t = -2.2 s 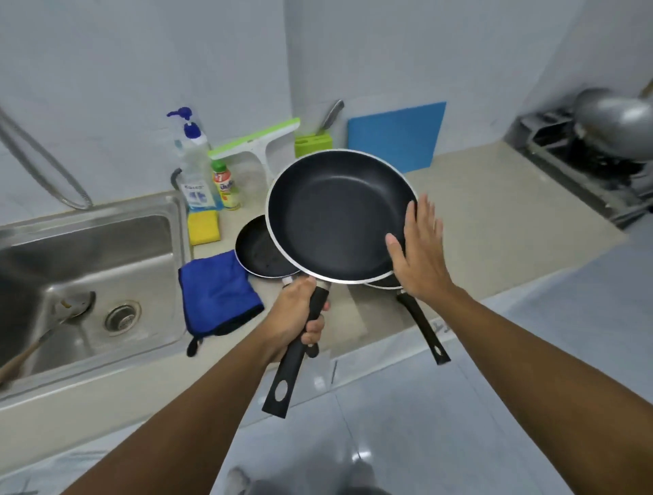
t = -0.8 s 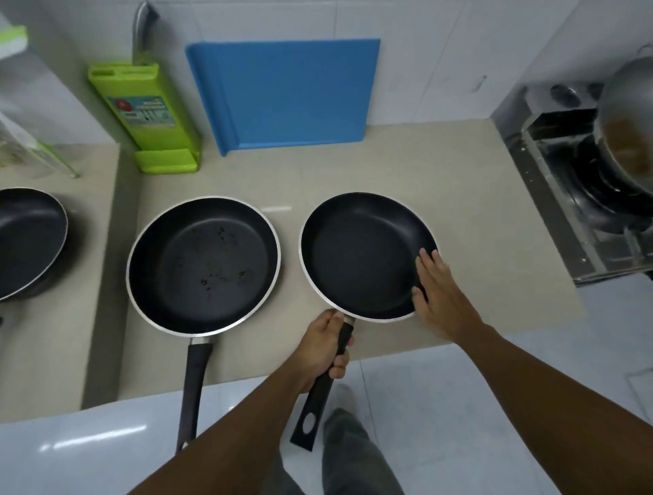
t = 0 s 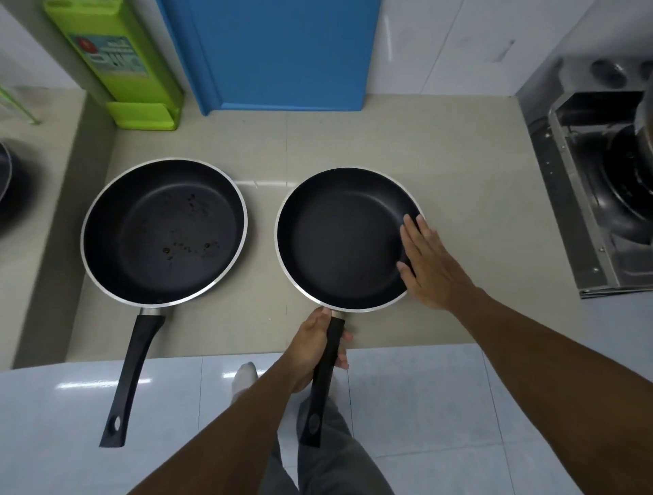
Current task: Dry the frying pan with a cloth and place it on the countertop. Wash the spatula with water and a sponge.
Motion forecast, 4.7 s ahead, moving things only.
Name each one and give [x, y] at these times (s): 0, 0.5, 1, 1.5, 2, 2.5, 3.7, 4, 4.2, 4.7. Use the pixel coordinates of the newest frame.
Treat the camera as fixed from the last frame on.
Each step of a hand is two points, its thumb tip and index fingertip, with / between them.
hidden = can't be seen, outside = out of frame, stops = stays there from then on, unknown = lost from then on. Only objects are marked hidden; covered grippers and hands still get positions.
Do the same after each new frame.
clean black frying pan: [350, 239] [348, 238] [347, 235] [365, 219] [365, 219] [365, 219] hidden hidden hidden hidden
left hand: [327, 307]/[344, 321] [342, 319]/[340, 321] [361, 322]/[357, 324] [280, 301]/[276, 293] outside outside outside outside outside outside
right hand: [401, 262]/[406, 228] [403, 260]/[417, 232] [406, 237]/[414, 210] [325, 249]/[319, 215] outside outside outside outside outside outside

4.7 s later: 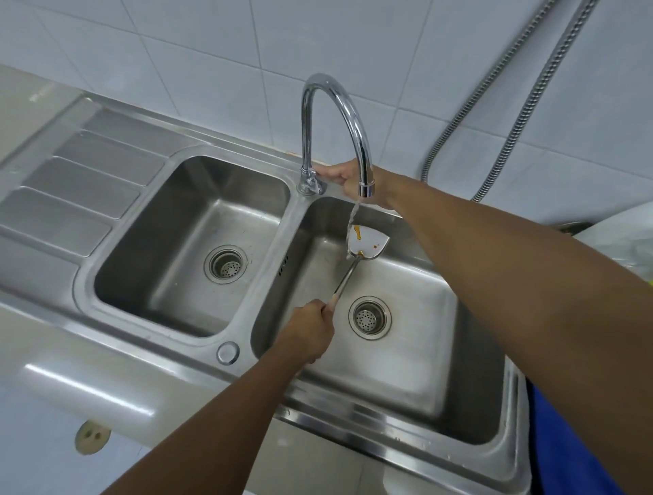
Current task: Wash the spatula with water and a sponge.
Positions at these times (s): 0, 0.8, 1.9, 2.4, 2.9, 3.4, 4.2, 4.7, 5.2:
metal spatula with wooden handle: [338, 293] [340, 289] [329, 304] [326, 304] [355, 306] [385, 315] [361, 304] stops
yellow sponge: [572, 324] [572, 324] [572, 324] [572, 324] [572, 324] [486, 283] [412, 232] [402, 234] [438, 230]
left hand: [328, 299]/[323, 317] [333, 309]/[329, 320] [318, 316]/[325, 335] [319, 315]/[321, 334] [352, 320]/[342, 328] [376, 334]/[373, 347] [354, 315]/[362, 331] [354, 314]/[360, 332] [359, 312]/[365, 333]
right hand: [337, 195]/[324, 173] [346, 279]/[347, 281] [358, 200]/[311, 173] [349, 185]/[320, 161] [497, 312]/[511, 284] [493, 304]/[498, 279] [412, 249]/[402, 228] [413, 252]/[394, 236] [442, 253]/[430, 232]

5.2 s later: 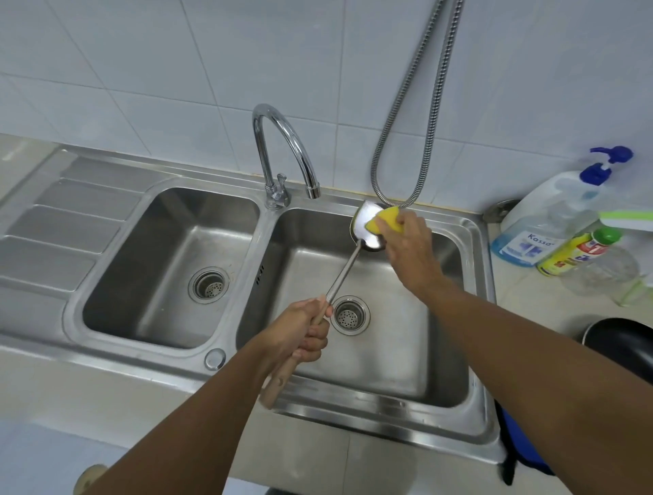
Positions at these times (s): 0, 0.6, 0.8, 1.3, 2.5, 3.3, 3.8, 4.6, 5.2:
metal spatula with wooden handle: [331, 296] [319, 293] [317, 291] [318, 296] [335, 293] [324, 294] [309, 292] [305, 286] [308, 280]
yellow sponge: [384, 220] [411, 203] [352, 219] [359, 213] [515, 284] [507, 281] stops
left hand: [325, 300]/[330, 315] [317, 299]/[320, 315] [318, 304]/[316, 308] [311, 307]/[308, 317] [326, 300]/[337, 311] [315, 302]/[328, 316] [301, 300]/[313, 313] [298, 288]/[310, 302] [300, 281]/[312, 298]
right hand: [393, 241]/[380, 224] [410, 216]/[404, 201] [364, 227]/[351, 215] [374, 212]/[362, 216] [499, 295]/[514, 279] [404, 255]/[387, 237] [294, 176]/[288, 172] [314, 205]/[288, 190] [325, 240]/[324, 217]

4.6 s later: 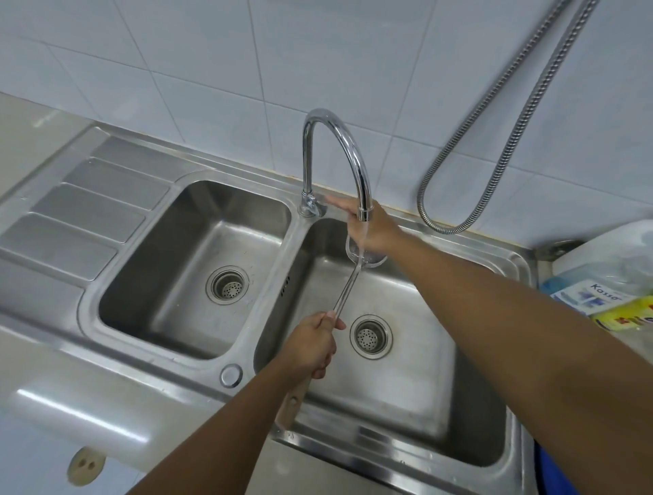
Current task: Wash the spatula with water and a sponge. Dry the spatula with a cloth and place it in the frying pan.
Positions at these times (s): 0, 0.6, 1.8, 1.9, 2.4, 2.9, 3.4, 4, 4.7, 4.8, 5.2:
metal spatula with wooden handle: [338, 309] [343, 305] [333, 304] [336, 302] [326, 297] [322, 309] [321, 311] [336, 316] [418, 362] [426, 363] [453, 382]
blue cloth: [551, 474] [551, 474] [551, 474] [551, 474] [551, 474] [551, 474] [551, 474] [551, 474] [551, 474] [551, 474] [554, 440]
left hand: [330, 312]/[340, 328] [334, 306]/[344, 325] [327, 307]/[324, 326] [328, 308]/[322, 323] [322, 307]/[314, 335] [316, 319]/[313, 340] [312, 317]/[322, 333] [339, 323]/[338, 336] [413, 379]/[425, 386] [418, 383]/[432, 391] [447, 395]/[454, 404]
right hand: [356, 221]/[329, 201] [364, 260]/[364, 234] [370, 256]/[362, 250] [385, 240]/[382, 254] [368, 241]/[363, 224] [354, 267]/[343, 249] [325, 216]/[314, 199] [384, 277]/[364, 243] [523, 424]/[545, 380] [529, 438]/[578, 408] [550, 447]/[559, 403]

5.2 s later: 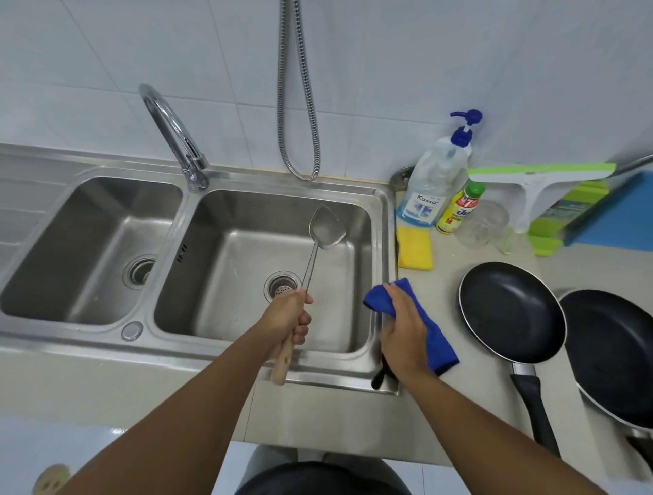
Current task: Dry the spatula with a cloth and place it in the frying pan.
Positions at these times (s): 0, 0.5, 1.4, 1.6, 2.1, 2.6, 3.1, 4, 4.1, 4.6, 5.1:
metal spatula with wooden handle: [305, 286] [289, 285] [270, 269] [265, 267] [257, 269] [252, 269] [232, 257] [243, 257] stops
blue cloth: [416, 325] [325, 253] [286, 214] [290, 211] [286, 226] [289, 210] [302, 206] [265, 179] [270, 165] [270, 183] [271, 193]
left hand: [301, 297]/[308, 303] [283, 289]/[288, 305] [262, 275]/[264, 293] [257, 273]/[260, 290] [252, 272]/[252, 291] [246, 274]/[245, 293] [235, 262]/[237, 277] [231, 270]/[242, 278] stops
right hand: [391, 320]/[390, 284] [332, 250]/[322, 230] [318, 236]/[292, 197] [320, 239]/[295, 201] [318, 248]/[289, 220] [319, 233]/[290, 212] [325, 214]/[311, 181] [297, 190]/[270, 160] [300, 178]/[276, 147] [289, 207]/[272, 174] [297, 215]/[274, 183]

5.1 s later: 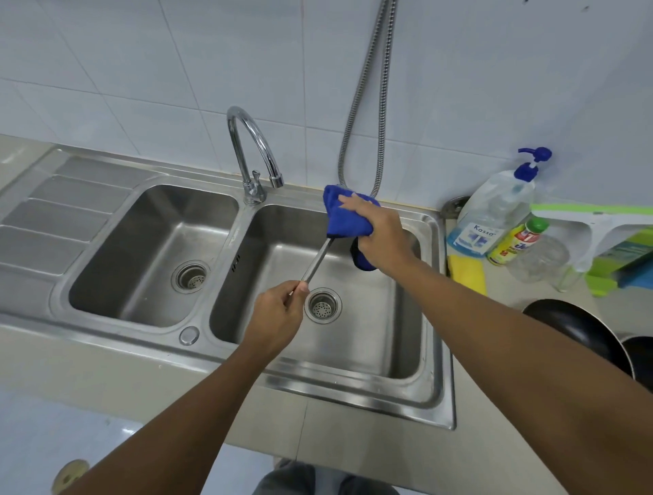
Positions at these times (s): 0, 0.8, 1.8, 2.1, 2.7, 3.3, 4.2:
metal spatula with wooden handle: [309, 274] [350, 282] [462, 363] [506, 403] outside outside outside
blue cloth: [347, 215] [460, 329] [471, 361] stops
left hand: [302, 282]/[309, 291] [344, 286]/[345, 295] [437, 348]/[447, 364] [481, 432]/[477, 437] outside outside outside
right hand: [364, 237]/[346, 206] [457, 297]/[457, 289] [452, 292]/[443, 300] [493, 335]/[487, 333] outside outside outside

